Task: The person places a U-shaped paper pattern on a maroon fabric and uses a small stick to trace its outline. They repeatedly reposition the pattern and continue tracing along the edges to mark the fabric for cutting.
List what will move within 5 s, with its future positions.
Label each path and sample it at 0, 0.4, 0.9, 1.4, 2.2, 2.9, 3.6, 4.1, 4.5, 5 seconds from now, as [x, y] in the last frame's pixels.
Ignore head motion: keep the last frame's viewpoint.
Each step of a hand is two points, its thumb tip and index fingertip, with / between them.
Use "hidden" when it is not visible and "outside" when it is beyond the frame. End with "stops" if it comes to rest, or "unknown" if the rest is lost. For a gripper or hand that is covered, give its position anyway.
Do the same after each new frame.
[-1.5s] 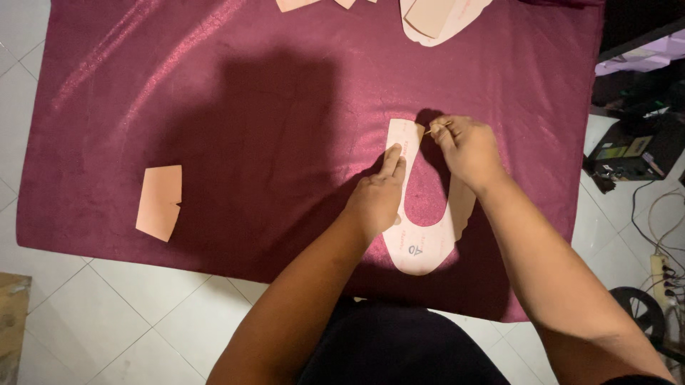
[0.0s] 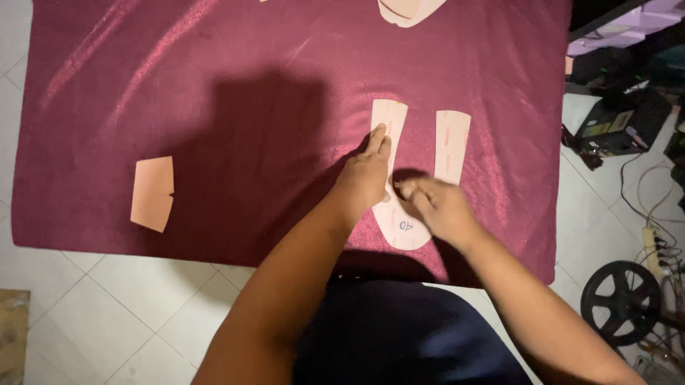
U-shaped paper pattern marked 40: [408, 218] [396, 221] [398, 216] [405, 213] [408, 213] [414, 211] [417, 211] stops
small thin tracing stick: [400, 186] [394, 193] [416, 204] [446, 170] [433, 199] [459, 145] [465, 130] [469, 114] [430, 198] [414, 145]
right hand: [414, 191]/[407, 185] [399, 191]/[396, 183] [421, 202]/[422, 197] [445, 171]/[445, 167] [438, 205]/[435, 200] [456, 146]/[456, 143] [457, 129]/[461, 139] [462, 114]/[460, 115] [433, 202]/[430, 198] [412, 149]/[411, 150]

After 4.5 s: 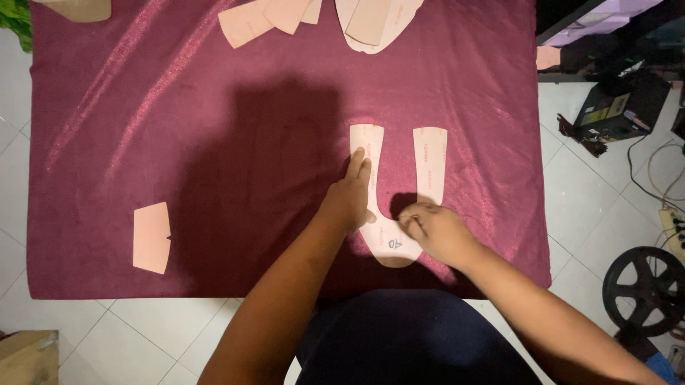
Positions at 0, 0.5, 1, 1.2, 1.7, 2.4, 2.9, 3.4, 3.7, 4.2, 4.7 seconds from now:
U-shaped paper pattern marked 40: [393, 232] [396, 231] [397, 229] [395, 228] [397, 230] [404, 229] stops
small thin tracing stick: [406, 218] [384, 172] [388, 128] [379, 181] [426, 121] [430, 125] [430, 118] [439, 119] [460, 115] stops
left hand: [365, 219]/[362, 159] [367, 220]/[365, 158] [369, 220]/[366, 158] [368, 217]/[367, 154] [377, 180]/[372, 165] [383, 198]/[422, 153] [380, 196]/[421, 153] [381, 193]/[423, 151] [382, 193]/[425, 149] [383, 186]/[427, 149] [386, 184]/[427, 151]
right hand: [408, 222]/[406, 218] [382, 176]/[382, 177] [383, 127]/[382, 123] [374, 182]/[374, 177] [422, 120]/[419, 120] [425, 122]/[425, 118] [427, 114]/[425, 108] [435, 117]/[433, 112] [451, 114]/[448, 108] [459, 113]/[459, 109] [459, 114]/[459, 113]

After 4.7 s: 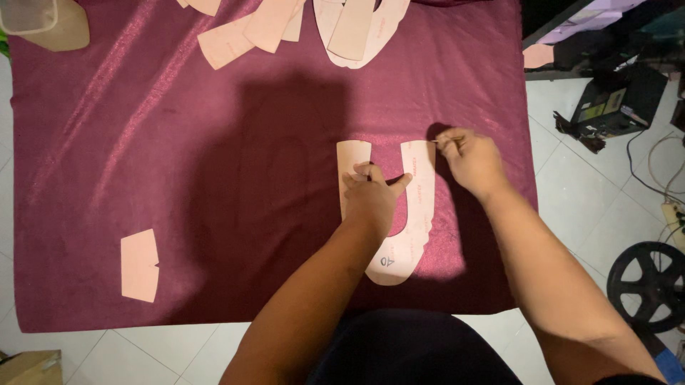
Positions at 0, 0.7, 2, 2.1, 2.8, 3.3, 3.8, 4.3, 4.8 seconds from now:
U-shaped paper pattern marked 40: [393, 249] [392, 249] [390, 255] [389, 256] [388, 257] [387, 258] [386, 260] stops
small thin tracing stick: [440, 141] [445, 150] [442, 232] [441, 236] [436, 252] [438, 247] [425, 280] [410, 302] [414, 304]
left hand: [369, 209]/[410, 174] [369, 208]/[412, 174] [362, 219]/[408, 183] [356, 225]/[408, 185] [356, 230]/[405, 187] [362, 214]/[408, 185] [363, 215]/[405, 188] [361, 222]/[365, 195] [361, 271]/[354, 218]
right hand: [439, 136]/[440, 135] [442, 151]/[443, 151] [444, 239]/[441, 232] [444, 244]/[441, 238] [437, 263]/[435, 255] [440, 247]/[440, 244] [421, 291]/[424, 287] [413, 308]/[411, 300] [419, 309]/[416, 300]

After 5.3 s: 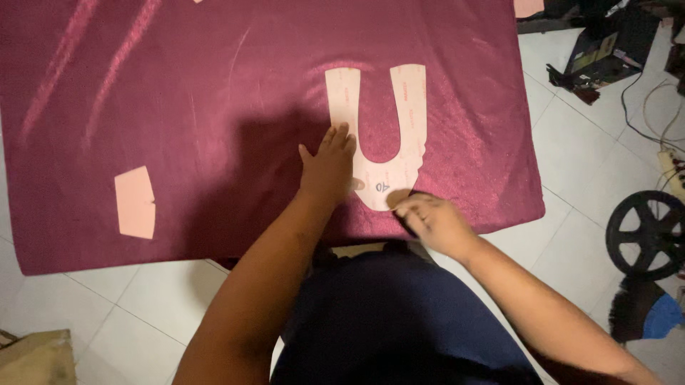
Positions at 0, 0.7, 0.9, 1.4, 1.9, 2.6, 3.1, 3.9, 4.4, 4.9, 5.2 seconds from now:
U-shaped paper pattern marked 40: [381, 174] [382, 173] [382, 168] [382, 170] [383, 173] [382, 172] [382, 164] [390, 179] [391, 184] [388, 168] [389, 163]
small thin tracing stick: [401, 209] [372, 199] [358, 185] [363, 192] [386, 206] [379, 203] [366, 190] [365, 150] [357, 161] [384, 130] [444, 126]
left hand: [357, 186]/[350, 136] [353, 183]/[351, 138] [351, 179]/[351, 136] [352, 181]/[351, 137] [354, 186]/[351, 136] [351, 181]/[350, 139] [339, 164]/[350, 136] [377, 187]/[368, 180] [374, 193]/[367, 181] [373, 189]/[370, 177] [378, 184]/[392, 165]
right hand: [406, 212]/[401, 209] [378, 208]/[375, 203] [368, 201]/[364, 195] [374, 207]/[371, 202] [393, 212]/[389, 207] [385, 207]/[385, 203] [367, 192]/[363, 191] [374, 153]/[368, 150] [360, 165]/[356, 164] [403, 131]/[395, 131] [453, 123]/[451, 120]

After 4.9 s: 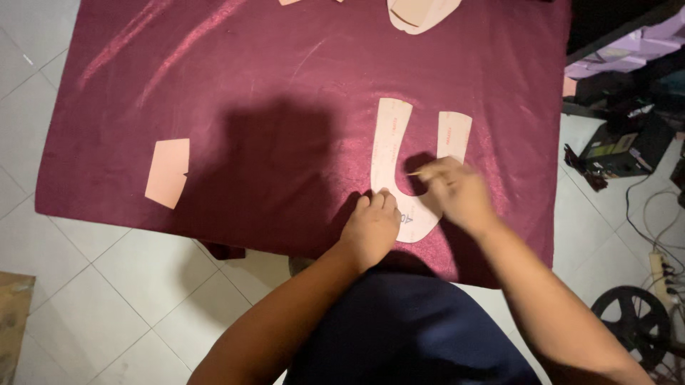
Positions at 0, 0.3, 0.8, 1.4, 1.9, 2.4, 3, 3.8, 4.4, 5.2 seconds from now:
U-shaped paper pattern marked 40: [410, 207] [413, 204] [414, 207] [411, 211] [420, 209] [423, 160] [460, 96] stops
small thin tracing stick: [416, 173] [470, 184] [453, 213] [473, 218] [467, 220] [508, 237] [505, 184] [498, 184] stops
left hand: [391, 223]/[390, 211] [398, 220]/[415, 206] [401, 219]/[418, 209] [386, 208]/[390, 185] [398, 187]/[404, 179] [382, 182]/[394, 171] [397, 191]/[394, 157] [380, 178]/[395, 159] [388, 188]/[392, 164] [388, 185]/[394, 162]
right hand: [433, 178]/[426, 176] [480, 183]/[477, 180] [454, 220]/[456, 216] [469, 225]/[454, 219] [467, 222]/[450, 214] [494, 237]/[480, 232] [480, 172]/[489, 168] [477, 182]/[488, 174] stops

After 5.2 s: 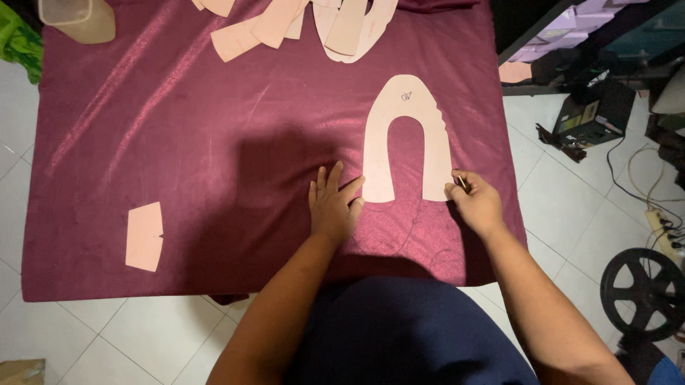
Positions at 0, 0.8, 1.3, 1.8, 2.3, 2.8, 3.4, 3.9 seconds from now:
U-shaped paper pattern marked 40: [406, 106] [406, 106] [409, 109] [420, 108] [411, 107] [402, 109] stops
small thin tracing stick: [461, 182] [460, 183] [467, 184] [476, 184] [471, 180] [462, 183] stops
left hand: [362, 201]/[363, 178] [362, 203]/[363, 179] [363, 202]/[361, 178] [376, 201]/[373, 177] [369, 201]/[368, 178] [353, 201]/[358, 179] [353, 199]/[360, 179] [365, 199]/[363, 179]
right hand: [445, 182]/[450, 171] [443, 184]/[448, 172] [452, 197]/[453, 174] [466, 202]/[462, 174] [453, 197]/[458, 168] stops

